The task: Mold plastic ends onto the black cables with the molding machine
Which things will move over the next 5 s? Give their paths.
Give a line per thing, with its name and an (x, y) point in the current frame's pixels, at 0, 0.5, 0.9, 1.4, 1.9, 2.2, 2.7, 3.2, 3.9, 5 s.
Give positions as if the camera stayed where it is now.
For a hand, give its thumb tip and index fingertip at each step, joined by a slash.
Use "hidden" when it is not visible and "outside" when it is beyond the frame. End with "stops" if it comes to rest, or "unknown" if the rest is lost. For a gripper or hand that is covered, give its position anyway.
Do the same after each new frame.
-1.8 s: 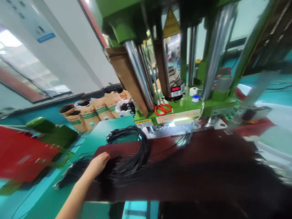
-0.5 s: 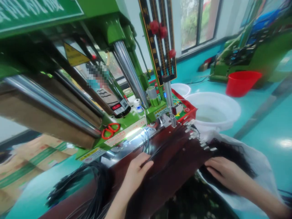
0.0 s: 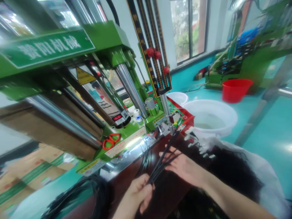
bunch of black cables with metal plugs: (162, 162) (174, 175) (179, 172) (179, 177) (162, 172) (157, 176) (168, 177) (174, 176) (172, 175) (170, 177)
metal plug-holder bar: hidden hidden hidden hidden hidden hidden (165, 155) (169, 155) (172, 155) (169, 156)
left hand: (153, 184)/(154, 190) (180, 200)/(184, 195) (180, 175)/(186, 180) (176, 164)/(184, 171) (163, 165)/(167, 169) (159, 168)/(163, 173) (174, 170)/(173, 176) (181, 171)/(180, 179) (177, 166)/(176, 174) (172, 164)/(170, 171)
right hand: (182, 161)/(169, 147) (166, 176)/(160, 185) (167, 147)/(158, 145) (164, 166)/(153, 165) (161, 142)/(155, 139) (162, 142)/(157, 143) (179, 166)/(175, 165) (178, 164)/(174, 159) (180, 162)/(177, 156) (179, 164)/(176, 158)

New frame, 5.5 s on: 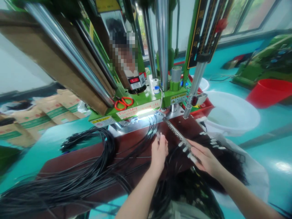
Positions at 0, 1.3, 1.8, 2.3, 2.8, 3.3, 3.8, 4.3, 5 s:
bunch of black cables with metal plugs: (172, 155) (172, 155) (171, 156) (168, 153) (168, 154) (170, 154) (199, 150) (179, 151) (168, 138)
metal plug-holder bar: (179, 135) (177, 138) (175, 141) (177, 138) (174, 139) (177, 140) (212, 139) (181, 137) (164, 127)
left hand: (165, 136)/(167, 144) (165, 136)/(168, 142) (169, 140)/(168, 151) (160, 140)/(158, 144) (163, 139)/(161, 144) (161, 134)/(163, 140) (181, 120)/(182, 116) (158, 136)/(160, 135) (163, 151)/(164, 150)
right hand: (189, 146)/(184, 140) (189, 149)/(183, 142) (188, 152)/(182, 144) (189, 148)/(183, 142) (188, 150)/(183, 144) (189, 150)/(183, 142) (222, 162)/(217, 149) (197, 145)/(190, 140) (178, 124)/(174, 126)

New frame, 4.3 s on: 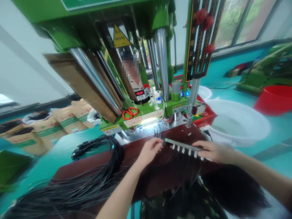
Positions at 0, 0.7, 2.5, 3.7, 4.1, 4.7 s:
bunch of black cables with metal plugs: (182, 159) (172, 146) (174, 145) stops
bunch of black cables with molded ends: (157, 133) (157, 133) (149, 125) (150, 126) (147, 122) (149, 124)
metal plug-holder bar: (183, 145) (167, 135) (169, 138) stops
left hand: (161, 144)/(163, 143) (167, 159)/(168, 158) (155, 122)/(156, 121) (154, 122)/(155, 122) (154, 121)/(155, 120) (156, 120)/(161, 119)
right hand: (198, 152)/(192, 148) (180, 133)/(177, 135) unknown

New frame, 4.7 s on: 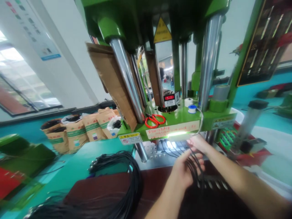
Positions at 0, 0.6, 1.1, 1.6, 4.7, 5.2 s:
bunch of black cables with metal plugs: (214, 191) (214, 191) (214, 191) (214, 191) (179, 164) (179, 163)
bunch of black cables with molded ends: (192, 163) (186, 210) (66, 169) (103, 162) hidden hidden
metal plug-holder bar: (210, 178) (210, 178) (210, 178) (210, 178) (177, 144) (175, 142)
metal plug-holder bar: (179, 144) (182, 142) (196, 158) (198, 163) hidden hidden
left hand: (189, 151)/(195, 151) outside (84, 156)/(88, 158) (111, 156)/(110, 163) (164, 144)/(165, 141) (168, 140)/(168, 140)
right hand: (186, 129)/(185, 133) (196, 140)/(195, 140) (211, 161)/(208, 156) (225, 171)/(215, 164) (181, 143)/(184, 142) (180, 140)/(180, 139)

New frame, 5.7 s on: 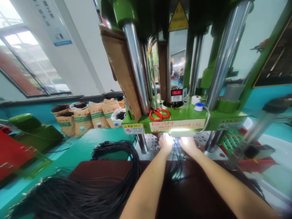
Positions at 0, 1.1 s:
right hand: (181, 139)/(180, 138) (175, 137)/(177, 137)

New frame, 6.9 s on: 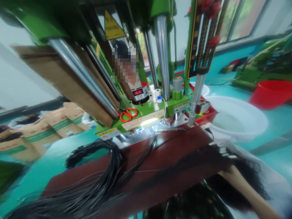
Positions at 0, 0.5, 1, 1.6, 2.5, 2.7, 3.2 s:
bunch of black cables with metal plugs: hidden hidden hidden (200, 160) (196, 148) (199, 146) (204, 145)

